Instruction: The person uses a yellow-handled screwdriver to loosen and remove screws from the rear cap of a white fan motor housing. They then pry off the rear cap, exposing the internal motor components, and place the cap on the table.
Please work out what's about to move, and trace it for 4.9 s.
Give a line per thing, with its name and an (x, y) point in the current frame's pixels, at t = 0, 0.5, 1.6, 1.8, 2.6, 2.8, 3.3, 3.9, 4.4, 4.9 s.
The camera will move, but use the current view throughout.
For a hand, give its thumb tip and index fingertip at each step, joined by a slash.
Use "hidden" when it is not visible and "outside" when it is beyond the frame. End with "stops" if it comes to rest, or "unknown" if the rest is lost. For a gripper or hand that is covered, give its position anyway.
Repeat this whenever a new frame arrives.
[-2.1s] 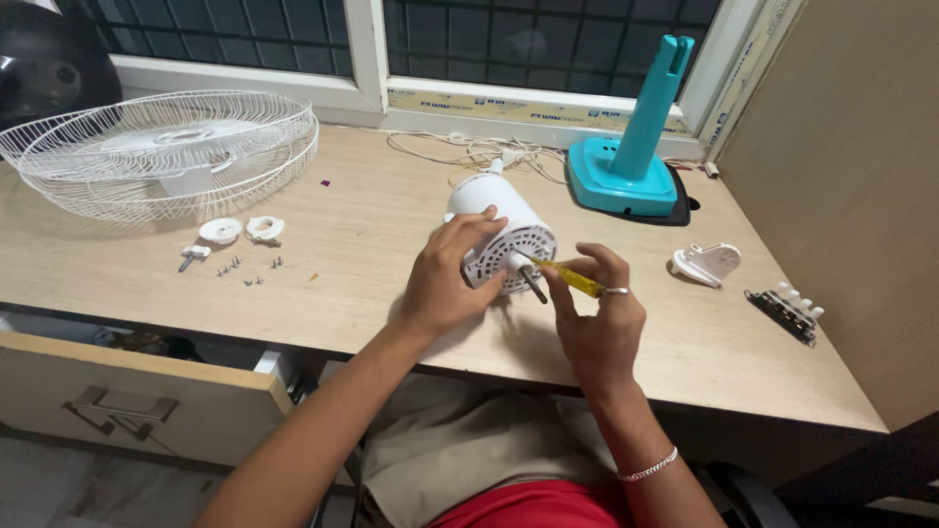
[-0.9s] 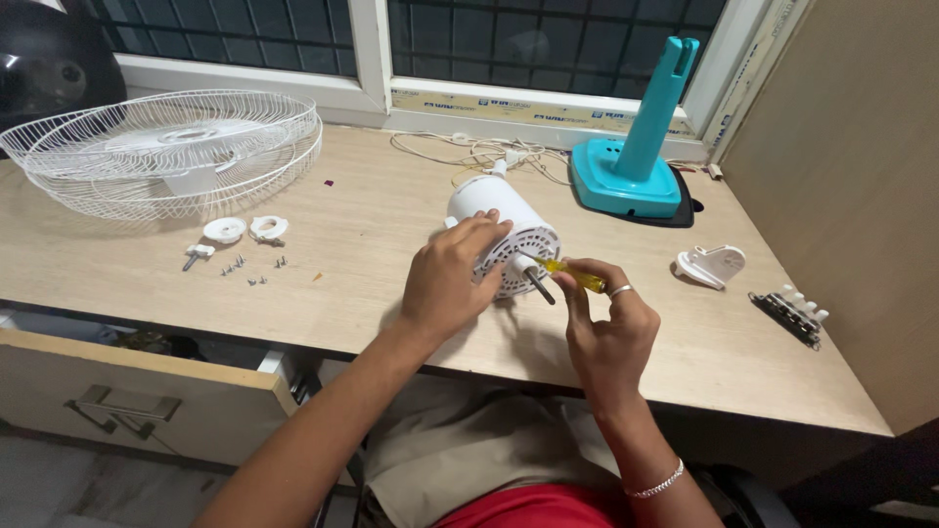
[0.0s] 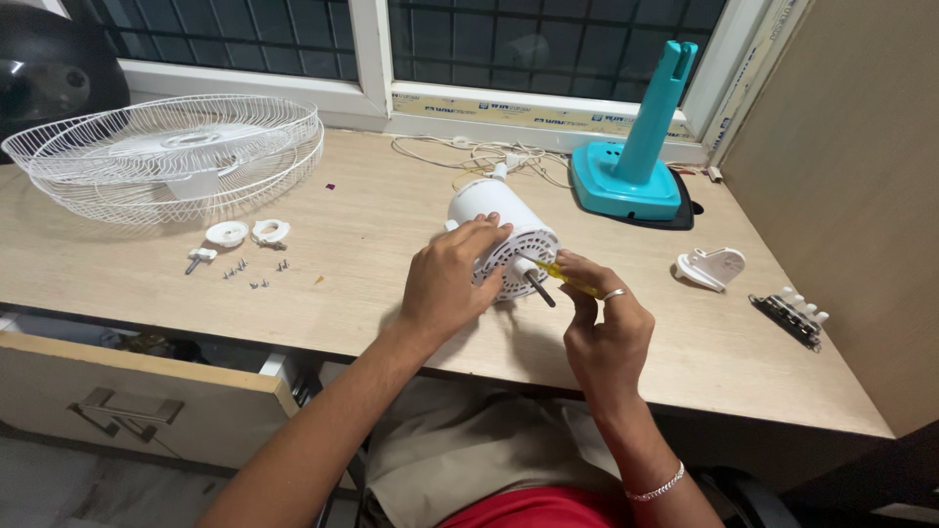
left hand: (504, 265)/(508, 229) (503, 267)/(510, 228) (503, 270)/(509, 228) (504, 270)/(509, 228) (500, 271)/(507, 227) (500, 269)/(506, 227) (500, 269)/(506, 228) (501, 268)/(507, 228) (506, 266)/(509, 227) (512, 270)/(495, 187)
right hand: (570, 283)/(566, 262) (555, 282)/(584, 246) (567, 281)/(580, 250) (562, 284)/(585, 245) (566, 283)/(576, 251) (557, 283)/(575, 251) (559, 283)/(564, 260) (555, 285)/(570, 259) (568, 281)/(564, 265) (562, 280)/(581, 249)

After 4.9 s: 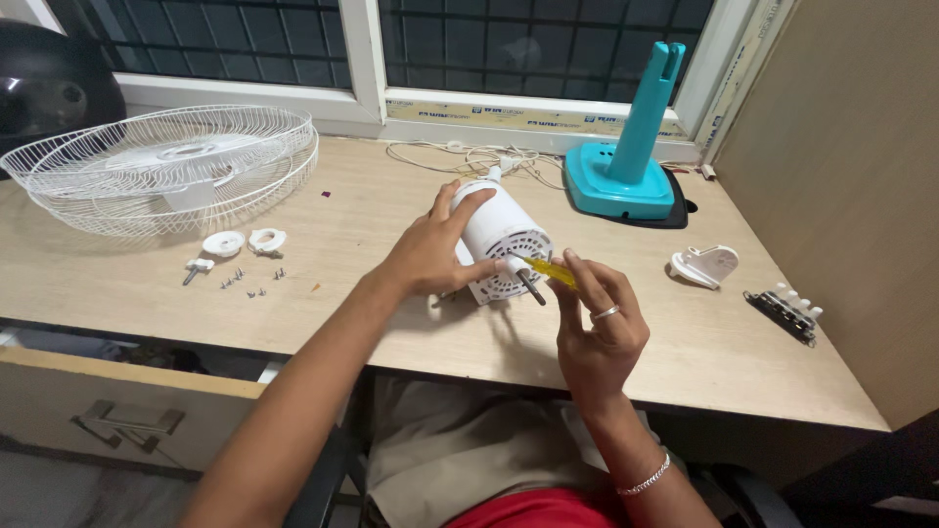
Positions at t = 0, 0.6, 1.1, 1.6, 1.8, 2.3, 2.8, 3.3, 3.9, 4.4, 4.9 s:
right hand: (552, 281)/(568, 250) (544, 281)/(560, 261) (550, 280)/(557, 262) (537, 286)/(550, 262) (544, 282)/(544, 263) (544, 283)/(556, 252) (544, 281)/(544, 253) (542, 286)/(545, 261) (546, 282)/(555, 262) (556, 278)/(562, 241) (546, 274)/(561, 267)

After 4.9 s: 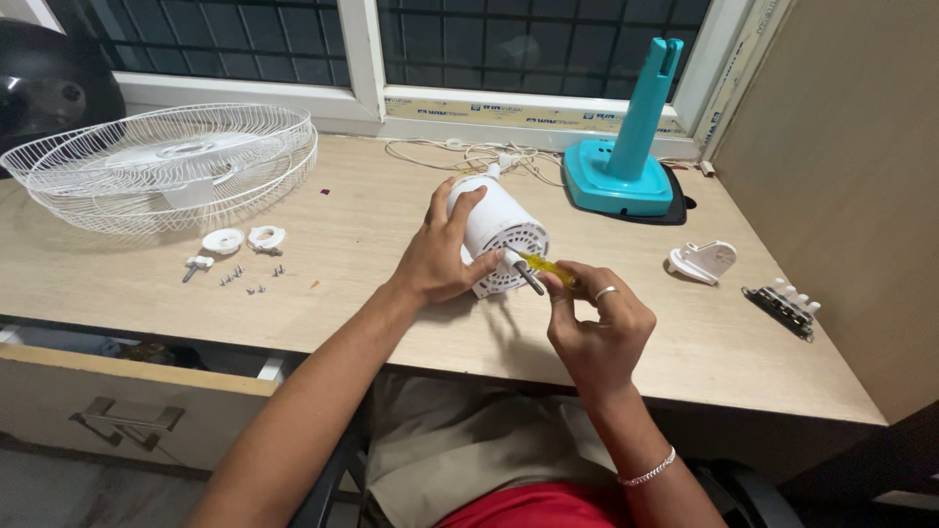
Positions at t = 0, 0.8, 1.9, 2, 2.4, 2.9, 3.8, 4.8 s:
right hand: (546, 273)/(562, 265) (553, 271)/(557, 256) (542, 279)/(548, 240) (539, 278)/(552, 235) (545, 268)/(565, 232) (545, 264)/(558, 246) (543, 268)/(552, 245) (551, 267)/(549, 245)

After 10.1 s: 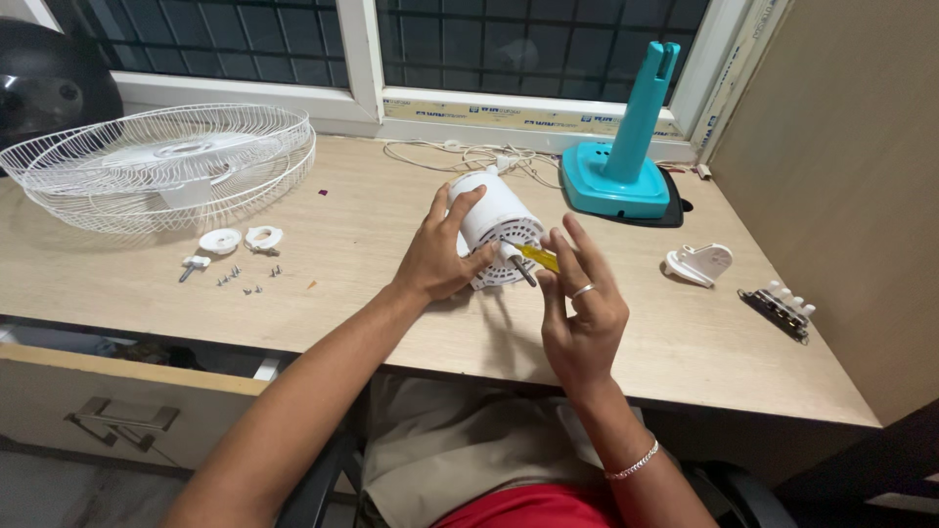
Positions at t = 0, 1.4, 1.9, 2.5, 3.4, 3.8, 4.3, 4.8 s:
yellow-handled screwdriver: (536, 254) (535, 256) (538, 258) (585, 272) (578, 361) (578, 367) stops
left hand: (501, 247)/(481, 188) (500, 246)/(482, 188) (501, 246)/(483, 187) (504, 248)/(483, 188) (513, 252)/(512, 201) (510, 251)/(515, 230) (509, 250)/(512, 236) (504, 247)/(504, 233)
right hand: (542, 270)/(551, 231) (548, 271)/(549, 231) (547, 272)/(553, 233) (610, 257)/(602, 231) (526, 271)/(535, 307) stops

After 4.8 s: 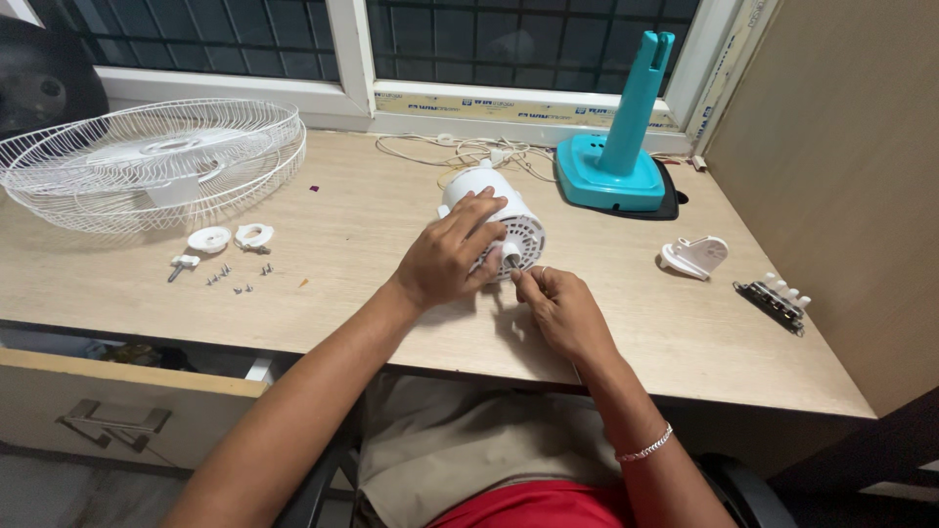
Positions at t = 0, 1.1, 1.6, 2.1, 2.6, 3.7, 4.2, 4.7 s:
yellow-handled screwdriver: (575, 368) (585, 305) (596, 259) (579, 245) (570, 247) (552, 252) (548, 252) (542, 254)
left hand: (497, 245)/(497, 230) (508, 248)/(527, 292) (501, 257)/(519, 276) (527, 250)/(553, 266) (522, 250)/(538, 267) (525, 255)/(555, 266) stops
right hand: (516, 273)/(524, 303) (587, 261)/(585, 249) (584, 255)/(628, 211) (579, 254)/(605, 221) (574, 253)/(600, 218) (557, 260)/(568, 229) (554, 261)/(564, 232) (547, 268)/(559, 228)

